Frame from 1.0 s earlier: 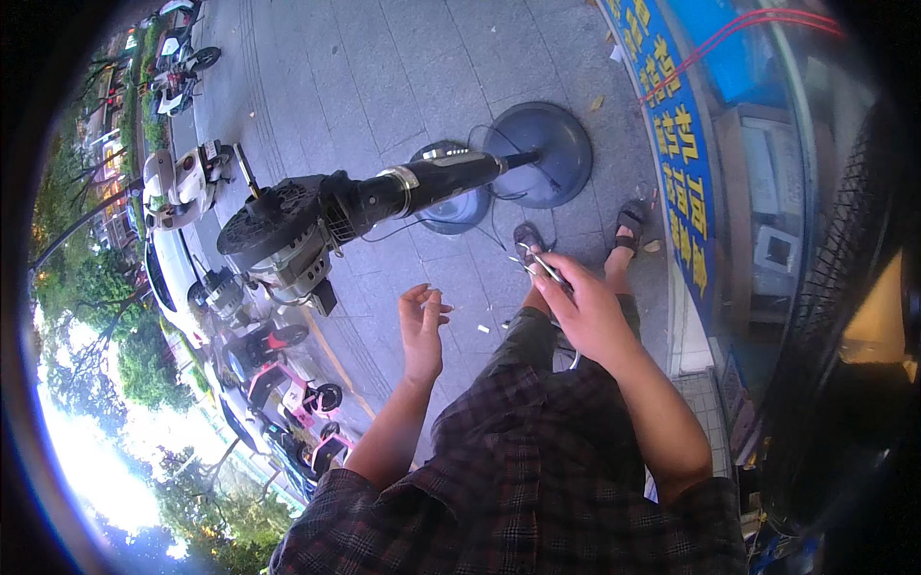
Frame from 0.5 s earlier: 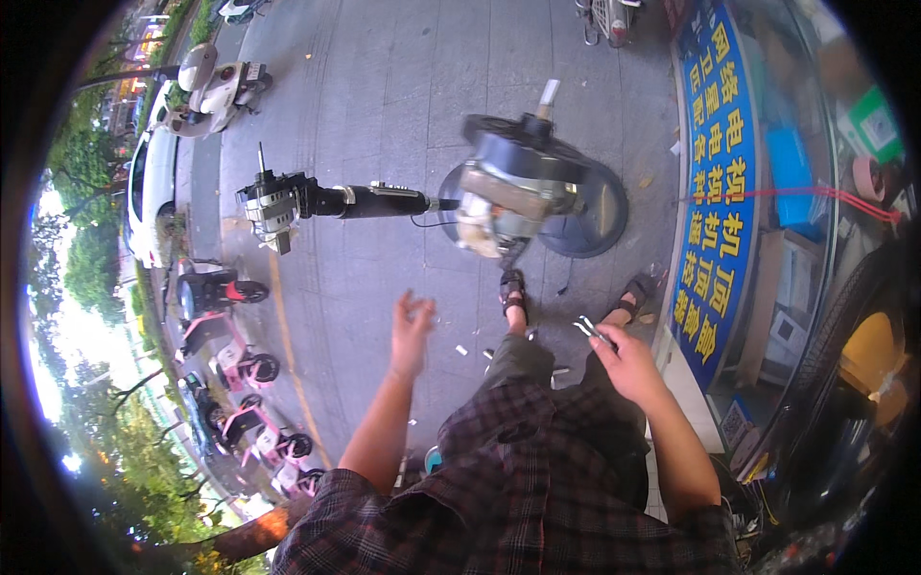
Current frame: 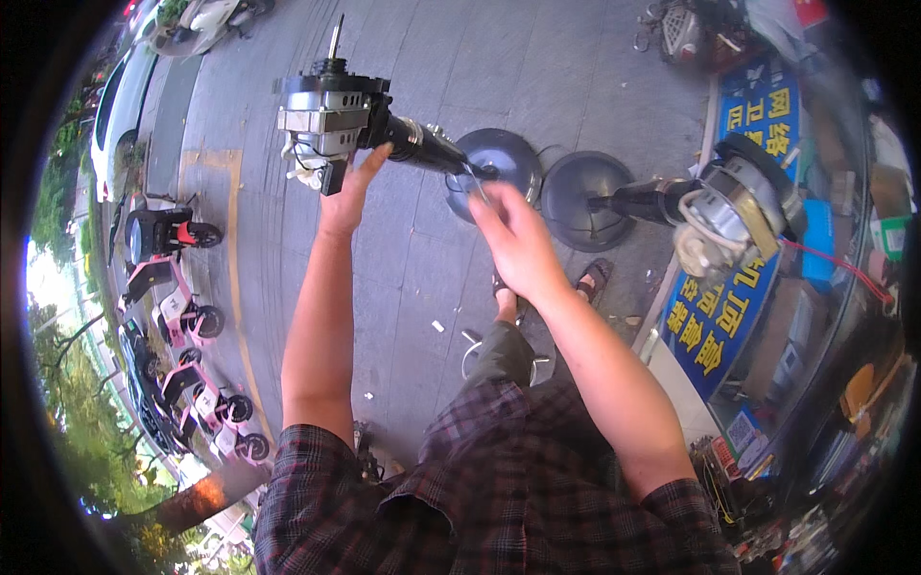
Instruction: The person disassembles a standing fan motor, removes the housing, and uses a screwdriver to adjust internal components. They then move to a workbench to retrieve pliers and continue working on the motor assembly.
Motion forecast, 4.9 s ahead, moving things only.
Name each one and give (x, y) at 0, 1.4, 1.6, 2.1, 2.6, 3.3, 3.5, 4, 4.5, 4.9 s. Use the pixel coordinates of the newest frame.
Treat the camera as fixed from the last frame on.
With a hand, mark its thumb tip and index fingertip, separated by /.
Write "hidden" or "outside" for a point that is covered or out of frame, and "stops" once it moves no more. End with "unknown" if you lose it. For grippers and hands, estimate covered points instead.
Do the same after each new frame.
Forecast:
small metal clippers: (478, 187) (404, 113) (403, 113) (412, 125) (414, 121) (413, 121) (413, 119) (409, 113) (420, 114) (526, 266)
left hand: (386, 148)/(362, 119) (388, 136)/(379, 121) (390, 137)/(382, 121) (388, 134)/(381, 116) (388, 136)/(380, 117) (387, 136)/(381, 119) (388, 136)/(381, 117) (389, 135)/(381, 118) (372, 153)/(363, 136) (497, 246)/(514, 244)
right hand: (474, 204)/(479, 197) (411, 121)/(405, 138) (408, 122)/(403, 137) (409, 133)/(420, 128) (413, 131)/(419, 123) (413, 130)/(418, 121) (413, 127)/(417, 119) (415, 122)/(417, 124) (430, 131)/(414, 149) (532, 282)/(532, 280)

